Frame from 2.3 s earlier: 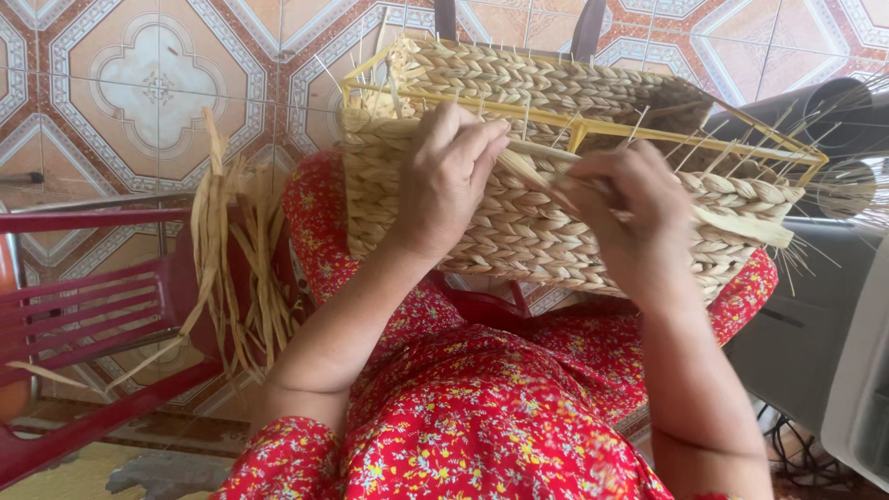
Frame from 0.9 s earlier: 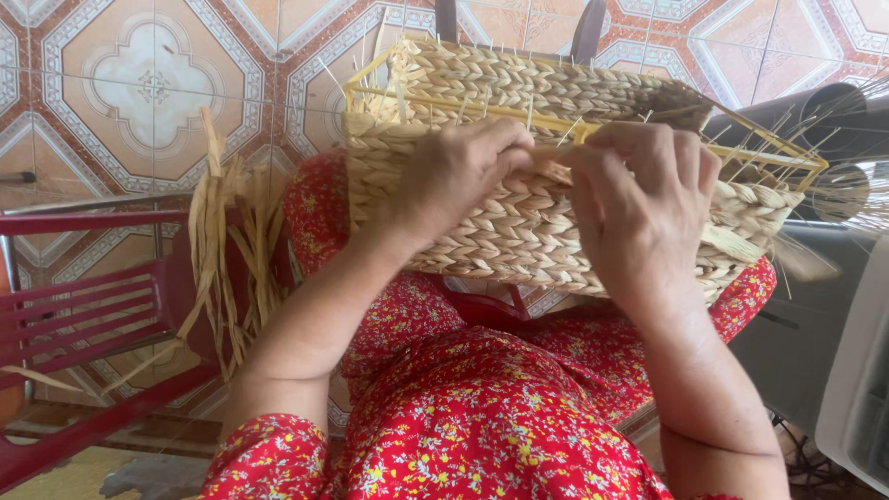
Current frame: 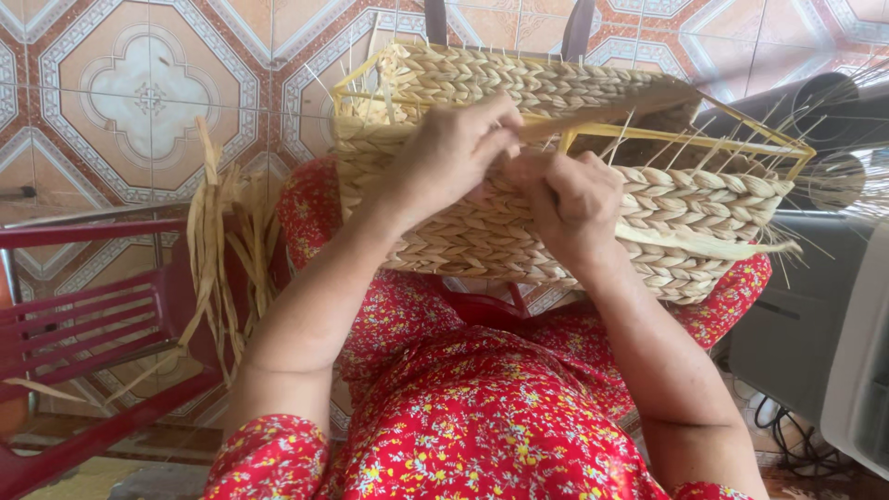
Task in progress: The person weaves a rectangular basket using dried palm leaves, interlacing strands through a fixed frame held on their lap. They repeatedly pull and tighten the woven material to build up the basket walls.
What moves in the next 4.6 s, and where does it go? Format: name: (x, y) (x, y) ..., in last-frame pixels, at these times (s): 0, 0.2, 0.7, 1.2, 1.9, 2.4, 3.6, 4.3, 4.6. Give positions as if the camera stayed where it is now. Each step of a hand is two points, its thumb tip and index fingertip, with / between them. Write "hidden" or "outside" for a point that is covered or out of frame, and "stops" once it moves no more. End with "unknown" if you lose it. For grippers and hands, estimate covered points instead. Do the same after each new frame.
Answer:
long pale dried leaf strand: (667, 239) (585, 244) (563, 277) (640, 312) (636, 161) (594, 143) (615, 180) (622, 251) (622, 253)
short tan dried leaf strand: (604, 114) (695, 136) (656, 157) (608, 137) (547, 112) (574, 257) (532, 208) (519, 119) (518, 124)
left hand: (511, 134)/(511, 141) (532, 135)/(528, 143) (503, 142)/(504, 135) (542, 175)/(542, 178) (533, 136)/(532, 138) (539, 141)/(539, 160) (546, 133)/(542, 124) (547, 201)/(530, 186) (554, 167)/(545, 159)
right hand: (517, 148)/(515, 152) (574, 173)/(599, 134) (548, 220)/(598, 170) (591, 164)/(589, 161) (540, 174)/(534, 158) (586, 194)/(597, 175) (531, 238)/(546, 225) (545, 180)/(553, 135) (588, 67)/(561, 58)

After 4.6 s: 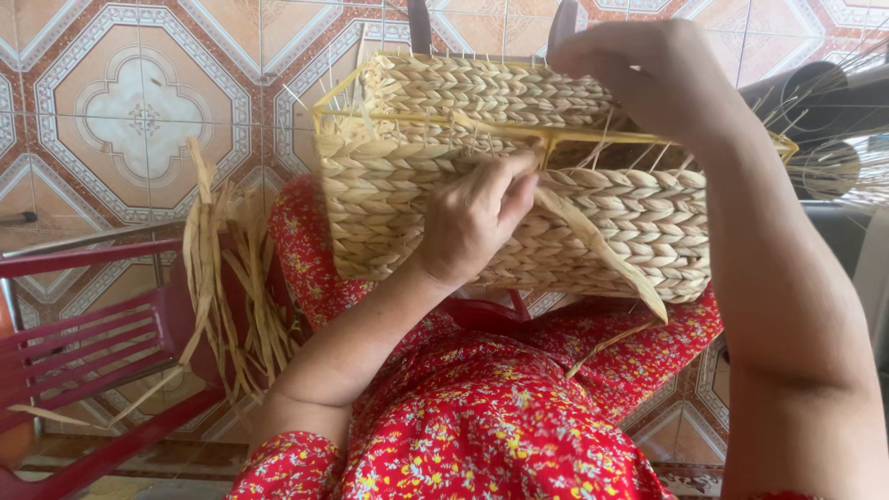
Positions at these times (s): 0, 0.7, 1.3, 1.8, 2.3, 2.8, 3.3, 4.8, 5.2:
long pale dried leaf strand: (608, 253) (629, 261) (587, 228) (555, 183) (590, 251) (644, 177) (607, 262) (759, 202) (632, 205)
short tan dried leaf strand: (497, 131) (615, 87) (620, 144) (639, 166) (658, 188) (616, 158) hidden (638, 158) (623, 177)
left hand: (536, 170)/(526, 163) (569, 151)/(574, 145) (549, 155)/(553, 154) (558, 240)/(593, 226) (507, 174)/(536, 158) (562, 148)/(551, 154) (555, 141)/(554, 150) (570, 149)/(564, 163) (599, 158)/(601, 159)
right hand: (561, 72)/(535, 64) (648, 122)/(642, 128) (565, 236)/(575, 191) (571, 199)/(565, 169) (624, 205)/(604, 192) (664, 190)/(660, 178) (566, 172)/(577, 156) (578, 171)/(582, 175) (640, 192)/(657, 179)

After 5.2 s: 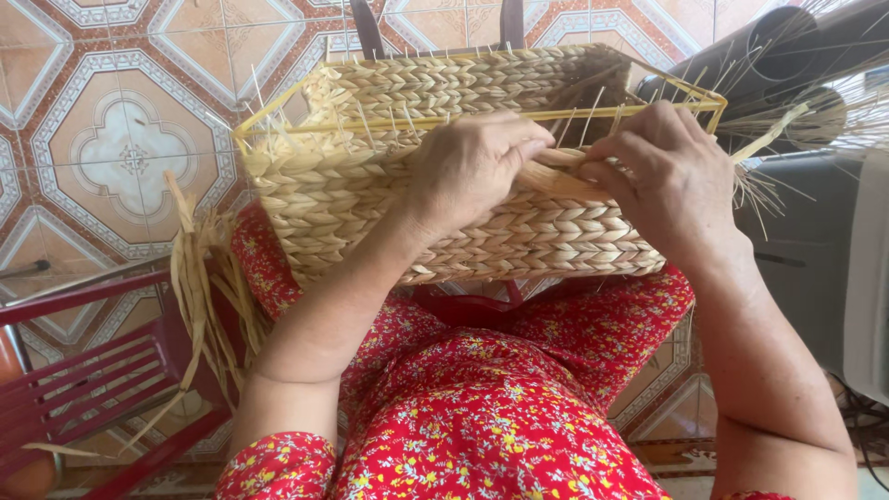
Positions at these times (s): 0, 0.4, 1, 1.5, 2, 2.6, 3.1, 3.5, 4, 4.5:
woven rectangular basket: (479, 169) (474, 170) (471, 173) (473, 167) (472, 162) (472, 164) (465, 168) (469, 163) (464, 162) (526, 144)
long pale dried leaf strand: (583, 185) (585, 189) (610, 78) (637, 49) (629, 157) (634, 160) (704, 152) (621, 177) (615, 175) (634, 179)
short tan dried leaf strand: (569, 158) (567, 161) (561, 165) (586, 202) (573, 198) (586, 171) (574, 139) (617, 140) hidden hidden
left hand: (540, 143)/(544, 143) (515, 147)/(508, 127) (538, 137)/(527, 143) (548, 126)/(559, 134) (559, 145)/(572, 144) (567, 152)/(574, 146) (549, 143)/(546, 147) (579, 143)/(579, 143) (472, 142)/(485, 142) (172, 256)/(170, 251)
right hand: (591, 170)/(606, 155) (591, 187)/(614, 168) (578, 152)/(583, 138) (587, 157)/(590, 102) (652, 164)/(681, 164) (603, 196)/(587, 180) (577, 146)/(581, 136) (637, 154)/(663, 132) (666, 165)/(673, 150) (771, 215)/(758, 218)

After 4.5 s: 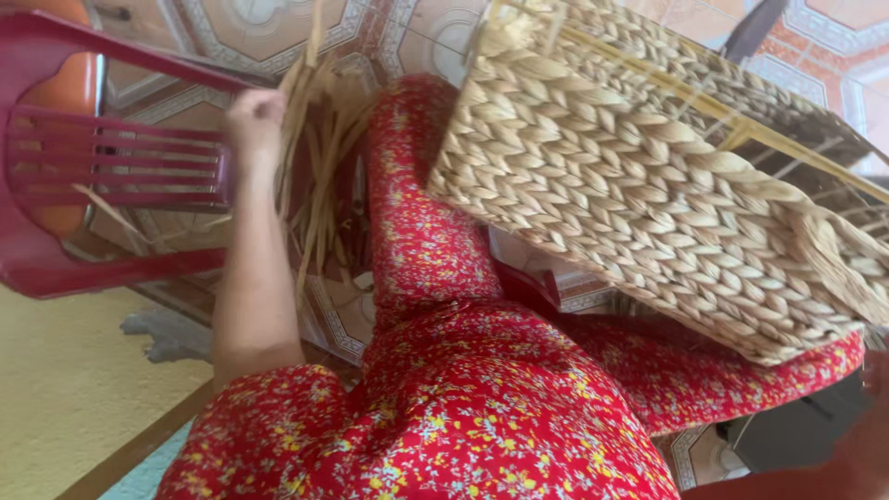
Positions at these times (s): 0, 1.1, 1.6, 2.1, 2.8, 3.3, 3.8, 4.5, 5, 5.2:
woven rectangular basket: (667, 174) (688, 171) (688, 176) (692, 178) (712, 177) (696, 176) (687, 172) (673, 167) (728, 176) (721, 179)
long pale dried leaf strand: (840, 264) (840, 264) (840, 264) (855, 280) (819, 248) (801, 254) (878, 226) (797, 319) (843, 326) (830, 291)
long dried leaf strand: hidden (360, 111) (770, 330) (786, 283) (809, 213) (843, 240) (850, 241) (859, 243) outside outside
left hand: (280, 97)/(280, 92) (355, 161)/(369, 168) (702, 321)/(715, 294) (788, 200)/(798, 187) (766, 224)/(782, 225) (792, 190)/(784, 186) (820, 205)/(794, 204) (805, 195)/(795, 208) (841, 204)/(852, 192) (828, 210)/(839, 192)
right hand: (884, 362)/(865, 358) (699, 275)/(696, 256) outside outside (796, 229)/(817, 210) (780, 258)/(818, 258) outside (852, 268)/outside (886, 285)/outside (798, 287)/(859, 259)

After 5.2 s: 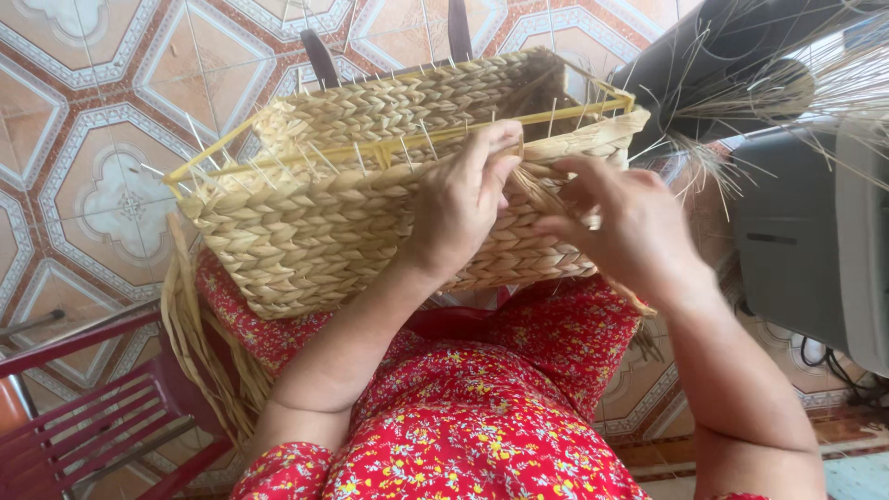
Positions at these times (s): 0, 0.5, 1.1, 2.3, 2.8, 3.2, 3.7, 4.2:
long pale dried leaf strand: (556, 208) (604, 114) (576, 154) (577, 160) (595, 174) (600, 168) (612, 157) hidden
long dried leaf strand: (590, 137) (590, 145) (578, 186) (615, 89) (616, 137) (615, 140) (626, 147) (656, 102)
left hand: (513, 149)/(512, 130) (536, 139)/(531, 145) (550, 138)/(550, 144) (563, 130)/(552, 140) (563, 129)/(566, 138) (570, 127)/(579, 125) (583, 144)/(584, 144) (574, 133)/(576, 139)
right hand: (549, 213)/(568, 165) (558, 163)/(558, 147) (564, 173)/(580, 149) (586, 141)/(600, 135) (621, 149)/(637, 125) (638, 143)/(650, 133) (636, 162)/(653, 150) (603, 135)/(604, 129)

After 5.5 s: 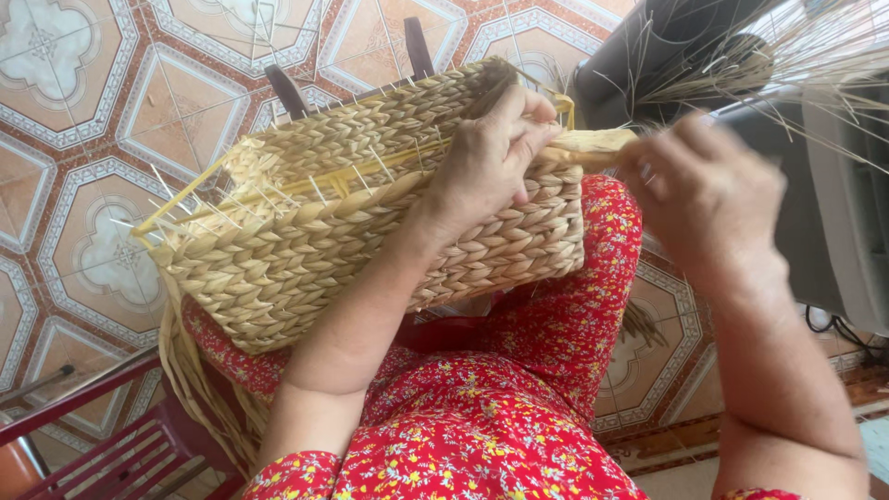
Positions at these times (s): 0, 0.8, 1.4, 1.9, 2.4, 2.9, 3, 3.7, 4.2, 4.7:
woven rectangular basket: (378, 208) (375, 207) (382, 209) (383, 208) (383, 208) (380, 220) (423, 234) (492, 320) (447, 332) (416, 334)
long pale dried leaf strand: (576, 158) (588, 161) (595, 162) (598, 160) hidden hidden hidden (401, 464) (374, 416) (367, 393)
long dried leaf strand: (604, 140) (564, 113) (619, 118) (648, 123) (726, 128) (622, 136) (622, 136) (533, 357) (483, 364) (452, 280)
left hand: (553, 136)/(549, 124) (555, 141)/(549, 131) (556, 152)/(549, 120) (551, 136)/(562, 104) (587, 122)/(569, 98) (567, 69)/(564, 42) (522, 130)/(512, 99) (360, 389)/(340, 402) (341, 351)/(331, 365) (319, 372)/(313, 373)
right hand: (607, 165)/(620, 167) (581, 117)/(579, 99) (632, 112)/(625, 97) (647, 118)/(636, 114) (585, 102)/(579, 91) (622, 152)/(618, 134) (653, 145)/(640, 116) (627, 345)/(654, 294) (466, 387)/(447, 381) (361, 325)/(348, 312)

